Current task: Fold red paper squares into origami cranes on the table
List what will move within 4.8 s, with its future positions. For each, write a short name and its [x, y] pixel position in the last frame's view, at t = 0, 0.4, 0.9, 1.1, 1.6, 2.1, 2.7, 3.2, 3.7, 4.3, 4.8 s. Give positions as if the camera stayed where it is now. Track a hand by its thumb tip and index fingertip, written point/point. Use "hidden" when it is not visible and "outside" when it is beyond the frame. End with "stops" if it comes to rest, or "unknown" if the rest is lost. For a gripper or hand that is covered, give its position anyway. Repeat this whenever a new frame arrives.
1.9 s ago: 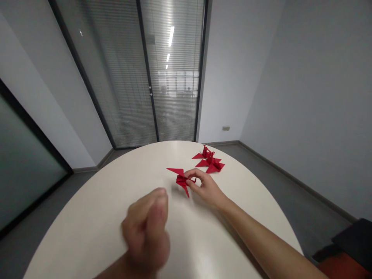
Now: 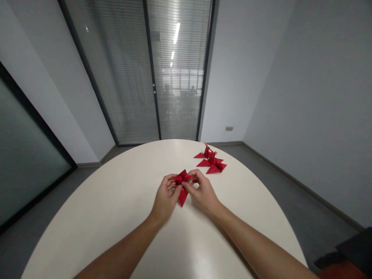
red origami paper: [183, 182] [183, 182] [182, 178] [182, 176] [181, 178] [179, 178] [185, 183] [188, 187] [186, 187] [179, 183] [184, 181]
left hand: [182, 185]/[178, 177] [182, 187]/[178, 175] [179, 179]/[174, 177] [177, 178]/[175, 178] [184, 182]/[176, 174] [184, 183]/[180, 179] [187, 189]/[185, 184] [187, 189]/[186, 193] [185, 187]/[184, 189] [176, 178]/[174, 182] [179, 181]/[178, 181]
right hand: [184, 182]/[187, 179] [184, 180]/[193, 174] [185, 182]/[182, 180] [186, 180]/[181, 179] [184, 180]/[185, 175] [183, 183]/[183, 179] [185, 178]/[189, 173] [185, 177]/[186, 178] [186, 178]/[189, 174] [188, 188]/[184, 192] [187, 187]/[186, 176]

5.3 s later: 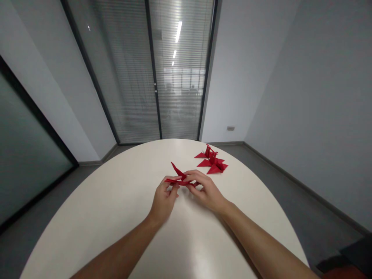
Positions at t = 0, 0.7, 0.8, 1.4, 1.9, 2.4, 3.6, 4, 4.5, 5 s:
red origami paper: [181, 181] [181, 179] [181, 179] [176, 177] [177, 178] [177, 179] [183, 178] [174, 181] [174, 183] [177, 187]
left hand: [179, 183]/[181, 180] [178, 181]/[179, 182] [179, 181]/[179, 183] [180, 182]/[179, 179] [177, 179]/[178, 179] [180, 182]/[180, 176] [179, 182]/[174, 170] [174, 179]/[169, 174] [169, 176]/[167, 177] [175, 180]/[173, 176]
right hand: [189, 186]/[183, 182] [186, 182]/[182, 183] [187, 182]/[182, 174] [185, 189]/[175, 182] [184, 187]/[181, 180] [182, 191]/[178, 185] [186, 181]/[184, 180] [179, 192]/[178, 183] [181, 203]/[178, 202] [182, 188]/[181, 178]

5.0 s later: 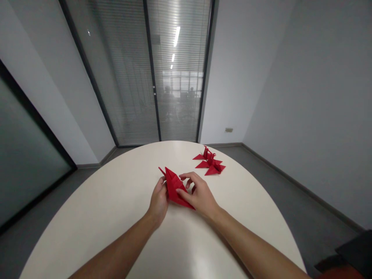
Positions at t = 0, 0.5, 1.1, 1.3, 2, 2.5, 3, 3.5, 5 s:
red origami paper: [175, 188] [176, 190] [182, 187] [176, 189] [179, 188] [177, 188] [180, 188] [183, 191] [182, 180]
left hand: [173, 181]/[172, 177] [174, 181]/[172, 179] [176, 183]/[169, 175] [180, 185]/[178, 183] [177, 189]/[176, 176] [174, 184]/[177, 183] [177, 184]/[180, 189] [180, 187]/[182, 191] [171, 184]/[167, 177]
right hand: [180, 189]/[179, 179] [183, 184]/[179, 185] [185, 183]/[182, 182] [182, 186]/[175, 185] [185, 181]/[182, 179] [182, 192]/[176, 175] [188, 181]/[183, 177] [189, 181]/[183, 177] [200, 173]/[196, 168]

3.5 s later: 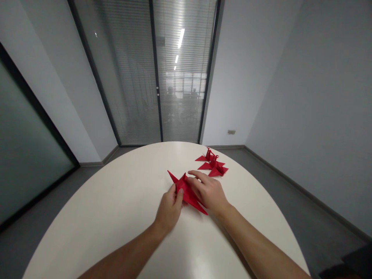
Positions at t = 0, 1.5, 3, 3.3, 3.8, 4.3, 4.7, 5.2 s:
red origami paper: [186, 192] [186, 181] [181, 186] [187, 183] [183, 189] [182, 189] [181, 193] [180, 187]
left hand: [184, 188]/[185, 192] [174, 184]/[170, 178] [180, 188]/[175, 180] [180, 193]/[187, 188] [182, 194]/[188, 194] [179, 189]/[181, 184] [177, 187]/[180, 184] [172, 183]/[173, 180]
right hand: [193, 182]/[187, 179] [203, 175]/[200, 170] [185, 183]/[186, 176] [193, 175]/[193, 171] [188, 181]/[191, 187] [188, 183]/[185, 181] [186, 200]/[186, 192] [192, 193]/[192, 195]

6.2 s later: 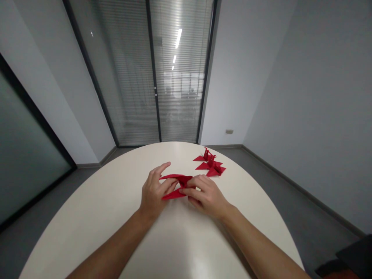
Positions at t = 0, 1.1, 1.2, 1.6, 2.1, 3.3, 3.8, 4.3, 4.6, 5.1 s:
red origami paper: [180, 186] [181, 189] [181, 189] [181, 190] [181, 192] [189, 180] [179, 175] [184, 176] [185, 182] [187, 191]
left hand: [173, 181]/[176, 180] [178, 182]/[171, 168] [179, 184]/[170, 164] [177, 184]/[178, 167] [179, 185]/[179, 169] [183, 192]/[187, 190] [178, 181]/[178, 174] [172, 182]/[168, 185] [172, 187]/[174, 192] [176, 200]/[181, 202]
right hand: [190, 193]/[180, 193] [190, 187]/[184, 176] [189, 185]/[183, 178] [191, 182]/[188, 184] [189, 189]/[191, 187] [200, 170]/[200, 171] [193, 178]/[194, 177] [202, 172]/[202, 173] [201, 171]/[199, 171] [198, 180]/[196, 176]

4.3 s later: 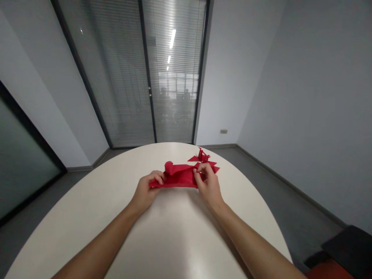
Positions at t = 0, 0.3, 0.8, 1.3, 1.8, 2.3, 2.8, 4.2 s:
red origami paper: [178, 177] [180, 182] [182, 192] [188, 191] [183, 199] [182, 180] [180, 193] [152, 185]
left hand: [167, 183]/[162, 186] [167, 188]/[169, 193] [171, 201]/[176, 203] [169, 206]/[180, 205] [172, 185]/[167, 177] [161, 178]/[159, 175] [156, 178]/[155, 172] [146, 186]/[142, 174]
right hand: [196, 171]/[196, 173] [195, 171]/[193, 171] [193, 179]/[190, 176] [198, 178]/[197, 176] [194, 182]/[187, 179] [194, 171]/[195, 177] [192, 179]/[191, 178] [210, 168]/[213, 164]

